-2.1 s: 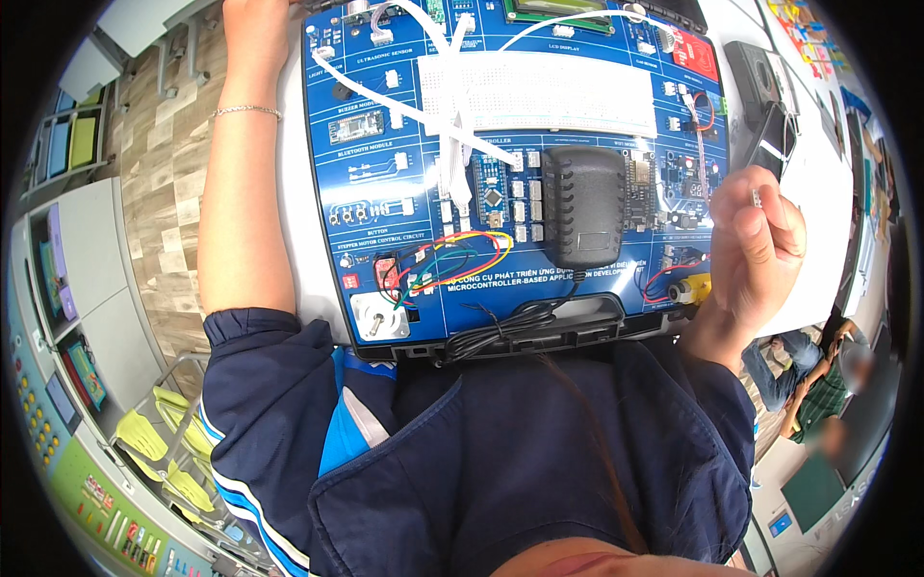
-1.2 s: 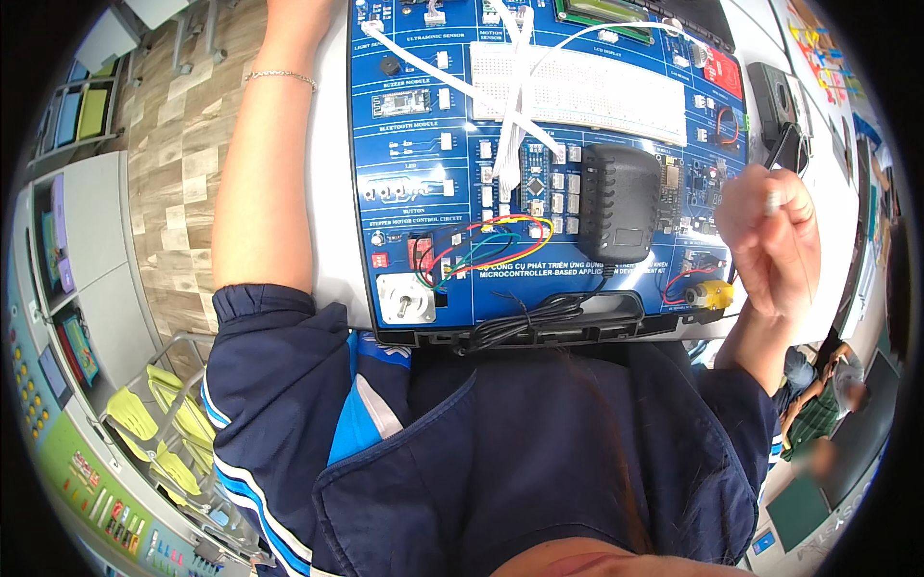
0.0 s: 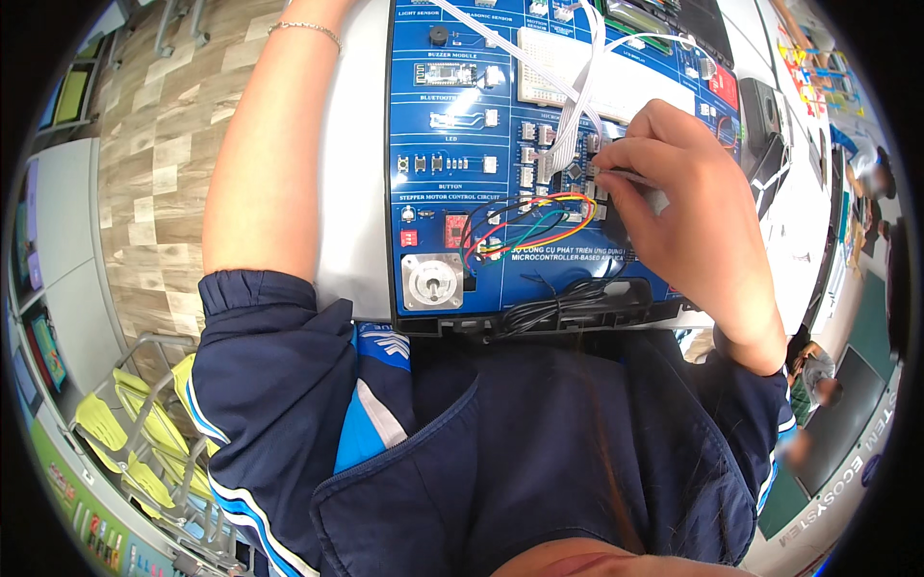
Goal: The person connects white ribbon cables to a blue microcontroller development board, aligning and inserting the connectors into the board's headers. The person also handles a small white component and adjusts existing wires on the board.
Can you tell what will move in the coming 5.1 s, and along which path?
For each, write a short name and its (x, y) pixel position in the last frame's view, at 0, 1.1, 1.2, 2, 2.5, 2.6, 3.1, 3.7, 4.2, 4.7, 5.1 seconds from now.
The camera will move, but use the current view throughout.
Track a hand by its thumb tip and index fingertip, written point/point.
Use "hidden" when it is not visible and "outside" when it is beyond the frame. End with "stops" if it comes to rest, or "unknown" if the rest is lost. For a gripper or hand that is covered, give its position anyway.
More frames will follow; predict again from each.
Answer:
white ribbon cable: (638, 179) (642, 172) (642, 174) (656, 208) (666, 232) (699, 244) (696, 165) (705, 115) (723, 183) (718, 227) (707, 225)
right hand: (623, 175)/(618, 160) (615, 166)/(624, 162) (618, 170)/(625, 166) (617, 168)/(623, 170) (646, 224)/(682, 234) (689, 261)/(724, 268) unknown

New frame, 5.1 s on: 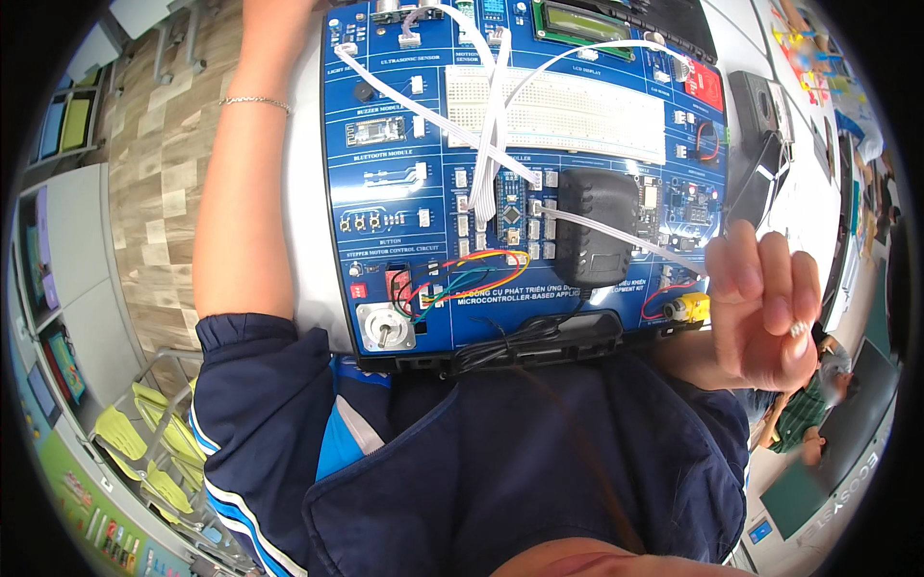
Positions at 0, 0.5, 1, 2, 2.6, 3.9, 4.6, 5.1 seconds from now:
white ribbon cable: (671, 255) (674, 261) (686, 261) (651, 296) (646, 303) (573, 227) (509, 183) (519, 172)
right hand: (778, 373)/(812, 327) (821, 328)/(851, 322) (831, 329)/(844, 297) (747, 408)/(763, 412) (757, 404)/(756, 415) (612, 234)/(619, 194) (479, 140)/(449, 126) (487, 134)/(474, 125)

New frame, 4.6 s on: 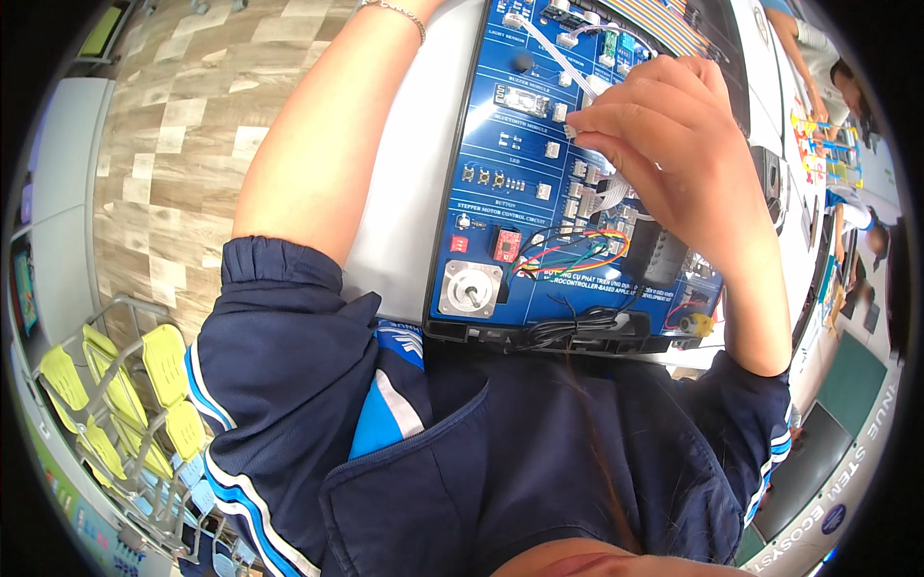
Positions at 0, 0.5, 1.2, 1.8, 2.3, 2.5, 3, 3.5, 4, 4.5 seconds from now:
white ribbon cable: (614, 185) (618, 179) (612, 145) hidden hidden hidden (631, 164) (609, 163) (586, 162) (565, 163)
right hand: (601, 143)/(589, 123) (604, 140)/(602, 130) (598, 133)/(592, 134) (592, 138)/(599, 136) (594, 136)/(597, 133) (592, 144)/(601, 134) (591, 150)/(593, 141) (594, 140)/(582, 142) (588, 152)/(583, 138) (792, 241)/(800, 226)

